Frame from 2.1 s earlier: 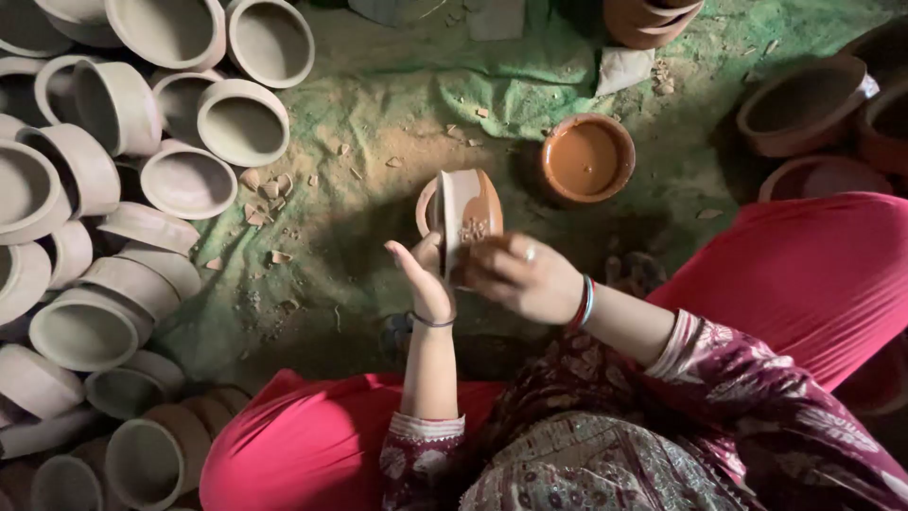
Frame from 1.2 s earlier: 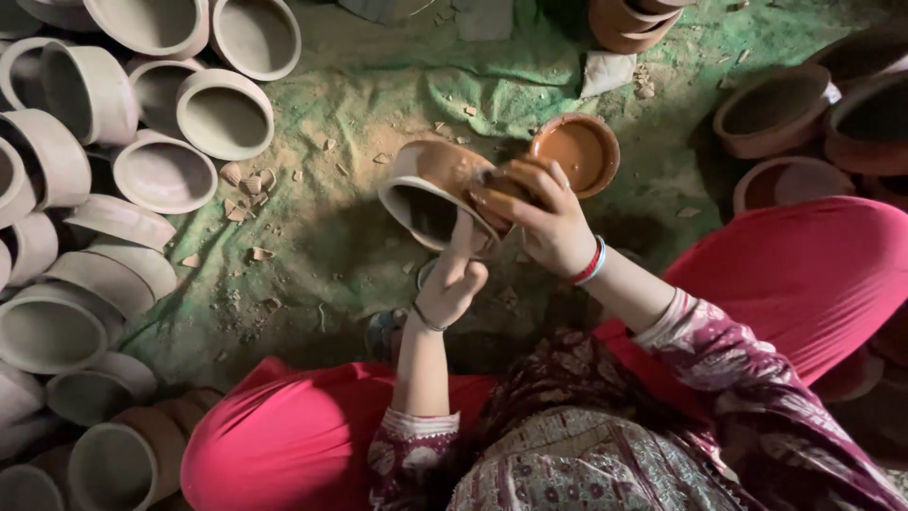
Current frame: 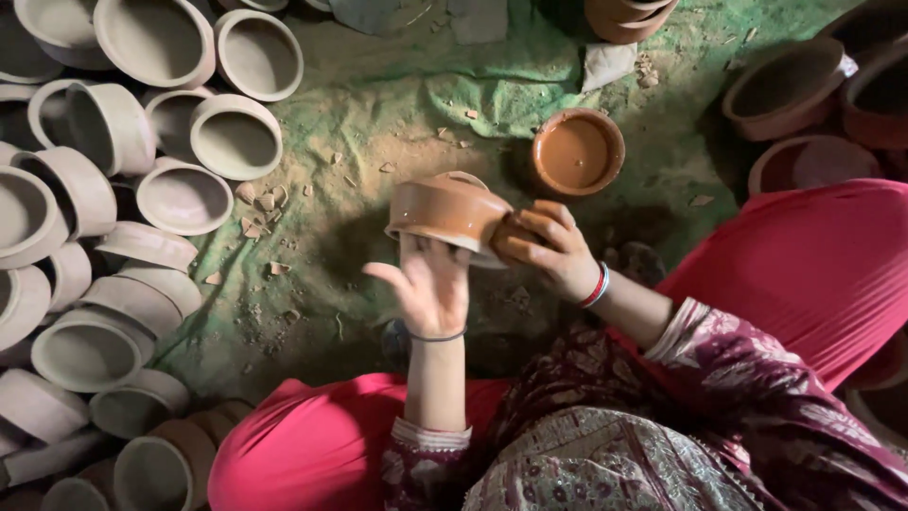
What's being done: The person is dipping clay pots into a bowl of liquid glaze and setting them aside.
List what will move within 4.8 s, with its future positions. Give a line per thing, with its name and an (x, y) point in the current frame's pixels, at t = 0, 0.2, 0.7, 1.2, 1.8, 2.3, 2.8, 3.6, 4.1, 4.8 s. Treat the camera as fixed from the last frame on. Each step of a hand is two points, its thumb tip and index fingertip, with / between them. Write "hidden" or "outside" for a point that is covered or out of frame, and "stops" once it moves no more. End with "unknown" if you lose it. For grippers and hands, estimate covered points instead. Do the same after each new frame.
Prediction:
shallow clay pot: (450, 220) (447, 216) (462, 222) (459, 216) (474, 231) (457, 229) (466, 213) (482, 198) stops
glaze-soaked sponge: (512, 236) (497, 214) (514, 239) (500, 232) (469, 195) (517, 235) (520, 211) (442, 229) (475, 151) (561, 204)
left hand: (366, 270)/(405, 200) (528, 299)/(479, 204) (427, 269)/(434, 206) (446, 266)/(437, 196) (527, 299)/(504, 223) (402, 216)/(433, 183) (431, 192)/(439, 180) (686, 257)/(661, 204) (728, 308)/(721, 252) (776, 329)/(777, 269)
right hand: (514, 258)/(504, 244) (494, 237)/(481, 216) (514, 262)/(503, 249) (510, 260)/(487, 232) (487, 225)/(448, 201) (514, 249)/(517, 221) (519, 211)/(520, 198) (452, 238)/(443, 241) (478, 157)/(472, 151) (559, 207)/(521, 198)

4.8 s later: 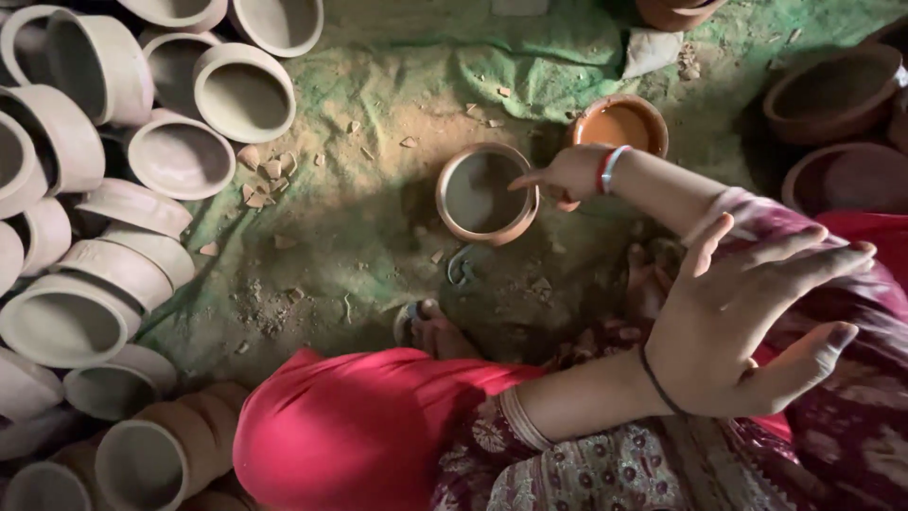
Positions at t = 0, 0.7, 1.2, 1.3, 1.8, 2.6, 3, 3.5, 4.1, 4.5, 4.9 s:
shallow clay pot: (487, 193) (718, 132) (857, 167) (862, 199) (798, 209) (761, 165) stops
clay pot with stained rim: (471, 202) (471, 202) (471, 202) (471, 202) (471, 202) (471, 202) (471, 202) (471, 202) (422, 198) (358, 225) (350, 227)
bowl of orange glaze: (620, 133) (620, 133) (620, 133) (620, 133) (620, 133) (620, 133) (620, 133) (620, 133) (593, 136) stops
glaze-soaked sponge: (565, 199) hidden hidden hidden (834, 177) (739, 85) (660, 109) (574, 157) (589, 149) stops
left hand: (830, 346)/(833, 282) (855, 379)/(872, 326) (747, 300)/(765, 223) (750, 300)/(766, 212) (772, 318)/(803, 227) (692, 374)/(706, 312) (638, 356)/(623, 297) (440, 248)/(413, 253) (421, 228)/(427, 238) (376, 239)/(388, 240) (366, 247)/(389, 251)
right hand: (563, 202)/(522, 192) (736, 96)/(724, 85) (886, 161)/(894, 146) (890, 178)/(896, 166) (824, 225)/(821, 212) (744, 100)/(742, 83) (663, 122)/(666, 112) (590, 165)/(580, 145) (619, 157)/(625, 159) (602, 163)/(597, 163) (594, 159)/(596, 155)

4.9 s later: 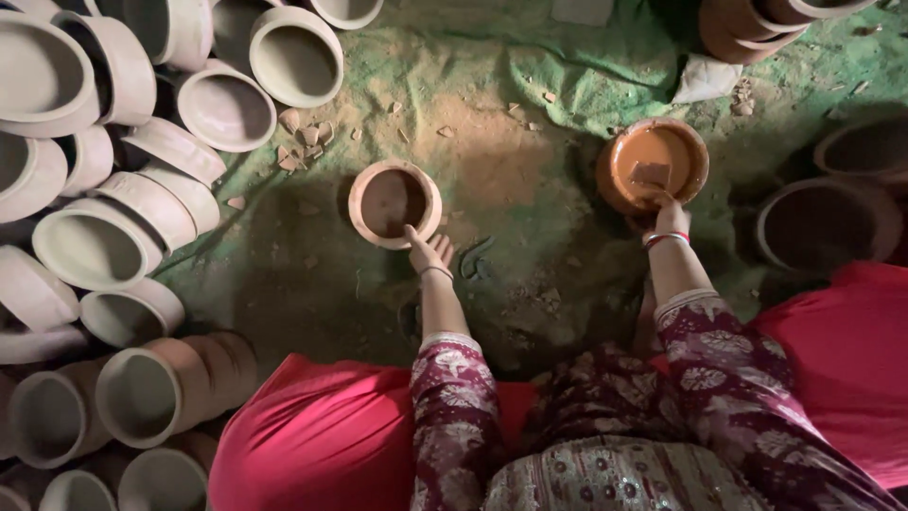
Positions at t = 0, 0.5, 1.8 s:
bowl of orange glaze: (657, 168) (649, 170) (507, 149)
left hand: (405, 226)/(424, 234) (476, 266)/(423, 265) (486, 299)/(440, 270)
right hand: (652, 189)/(655, 185) (655, 190)/(653, 196) (533, 161)/(530, 158)

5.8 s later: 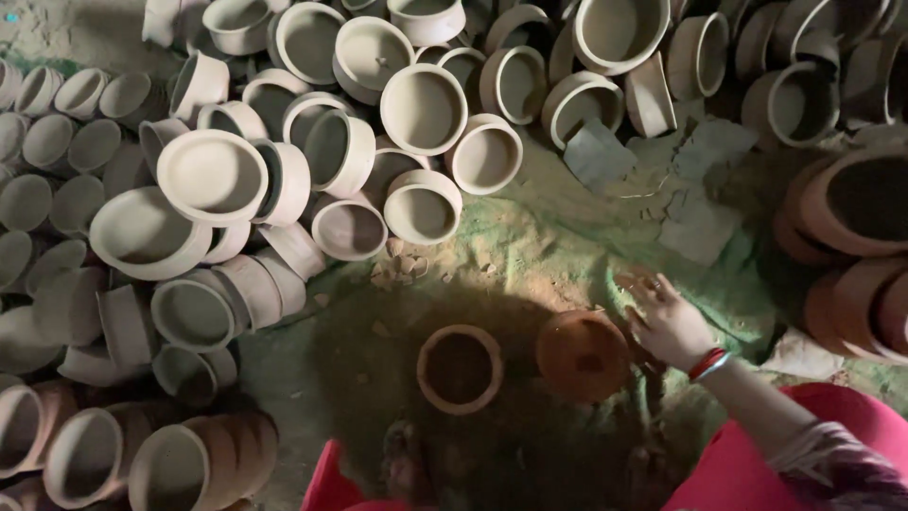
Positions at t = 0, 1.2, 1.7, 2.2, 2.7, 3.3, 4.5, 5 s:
shallow clay pot: (421, 207) (421, 207) (421, 207) (421, 207) (421, 207) (406, 211) (438, 294) (454, 310)
glaze-soaked sponge: (590, 368) hidden hidden (559, 350) (565, 348) (550, 336) (552, 320) (553, 311)
right hand: (630, 312)/(624, 274) (579, 344)/(571, 335) (564, 354)/(540, 347) (564, 359)/(555, 348) (557, 361)/(561, 337) (557, 352)/(559, 346) (553, 332)/(548, 307) (550, 322)/(550, 299)

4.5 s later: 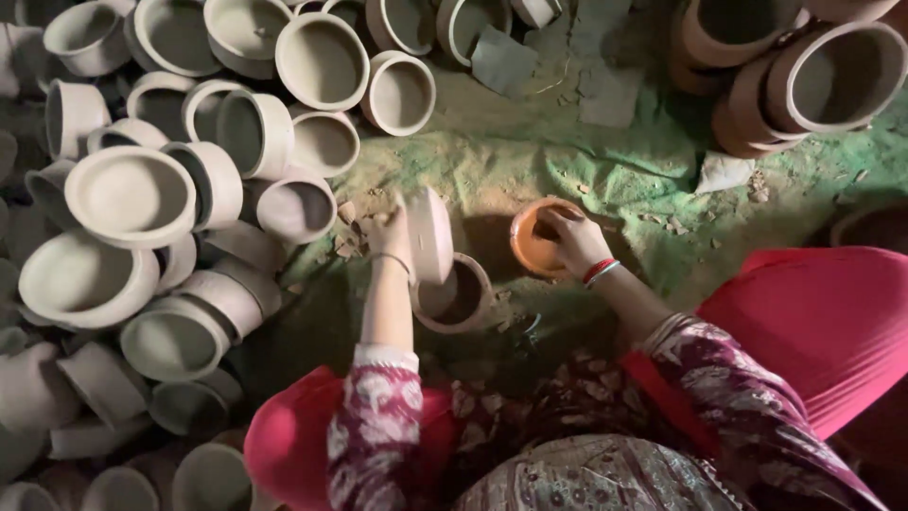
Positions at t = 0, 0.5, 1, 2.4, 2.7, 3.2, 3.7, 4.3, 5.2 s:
shallow clay pot: (426, 238) (448, 250) (467, 249) (487, 251) (493, 254) (489, 267) (473, 268) (478, 273) (502, 281)
glaze-soaked sponge: (549, 224) (549, 215) (509, 218) (506, 235) (539, 212) (560, 260) (537, 222) (525, 216) (537, 230)
left hand: (401, 199)/(401, 219) (395, 270)/(407, 254) (415, 273)/(424, 255) (435, 268)/(446, 248) (428, 269)/(437, 257) (443, 287)/(454, 264) (433, 278)/(448, 252) (449, 274)/(460, 263) (434, 259)/(478, 260)
right hand: (553, 235)/(542, 213) (548, 227)/(543, 204) (517, 240)/(501, 215) (516, 263)/(496, 248) (546, 232)/(528, 204) (554, 238)/(549, 216) (535, 262)/(528, 233) (538, 265)/(529, 236) (541, 230)/(526, 221)

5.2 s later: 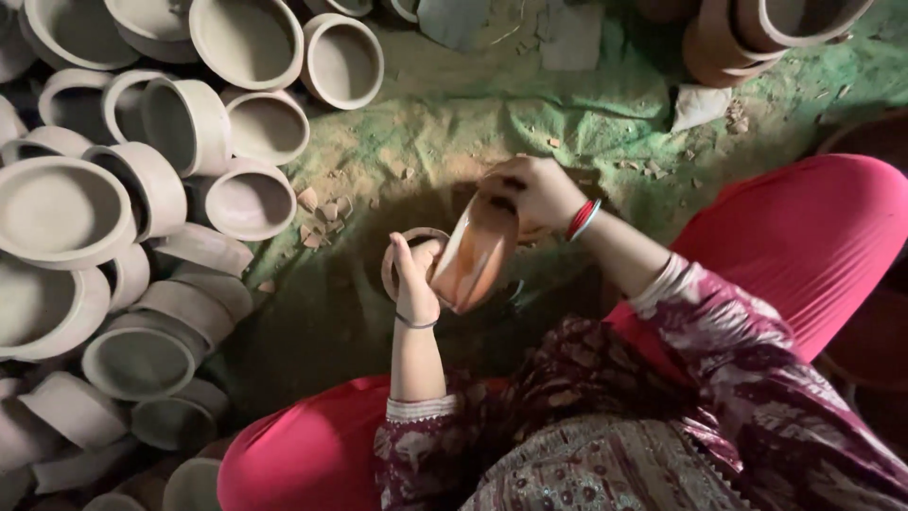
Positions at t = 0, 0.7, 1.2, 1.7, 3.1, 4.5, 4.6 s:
shallow clay pot: (475, 251) (412, 194) (414, 209) (417, 219) (386, 260) (410, 262) (410, 262)
glaze-soaked sponge: (495, 194) (472, 210) (466, 198) (448, 203) (443, 244) (542, 158) (540, 157)
left hand: (395, 238)/(443, 233) (354, 242)/(412, 186) (386, 248)/(421, 186) (418, 248)/(415, 197) (362, 262)/(375, 231) (286, 296)/(242, 289) (268, 318)/(222, 306)
right hand: (499, 194)/(482, 186) (484, 228)/(460, 208) (487, 216)/(461, 202) (467, 223)/(440, 202) (449, 256)/(429, 235) (552, 167)/(528, 155) (553, 167)/(530, 153)

